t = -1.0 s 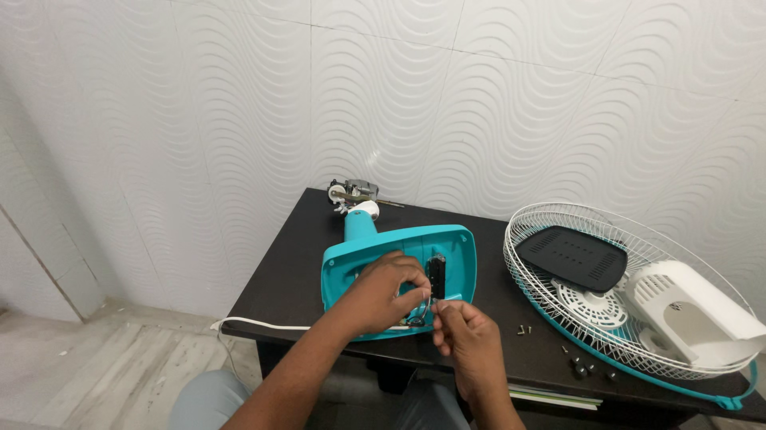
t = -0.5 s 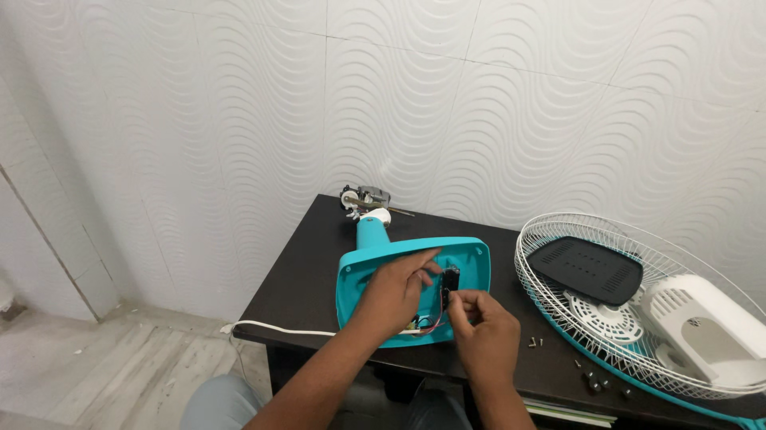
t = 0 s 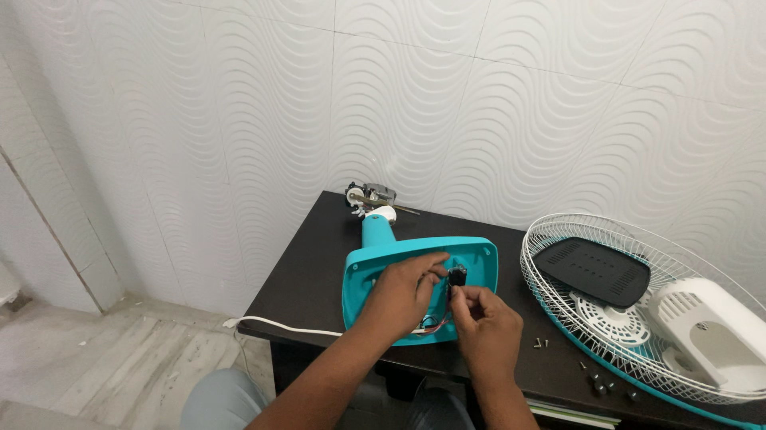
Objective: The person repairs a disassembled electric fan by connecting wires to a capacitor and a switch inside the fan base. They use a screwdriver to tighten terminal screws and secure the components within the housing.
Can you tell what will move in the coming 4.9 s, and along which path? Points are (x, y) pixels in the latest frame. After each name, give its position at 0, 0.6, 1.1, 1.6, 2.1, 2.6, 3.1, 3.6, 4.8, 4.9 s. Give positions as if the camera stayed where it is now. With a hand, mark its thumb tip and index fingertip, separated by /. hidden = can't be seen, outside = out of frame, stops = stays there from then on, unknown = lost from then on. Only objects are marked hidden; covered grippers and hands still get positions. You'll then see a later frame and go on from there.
left hand: (431, 276)/(446, 255) (438, 281)/(448, 255) (438, 282)/(447, 258) (438, 283)/(449, 260) (442, 283)/(448, 267) (443, 279)/(446, 262) (443, 283)/(446, 266) (444, 285)/(449, 265) (424, 303)/(446, 287) (420, 304)/(446, 288)
right hand: (454, 291)/(456, 295) (455, 288)/(457, 296) (455, 286)/(457, 293) (454, 287)/(457, 294) (451, 287)/(454, 288) (447, 296)/(452, 291) (442, 296)/(448, 292) (440, 296)/(448, 294) (446, 304)/(449, 292) (461, 308)/(465, 298)

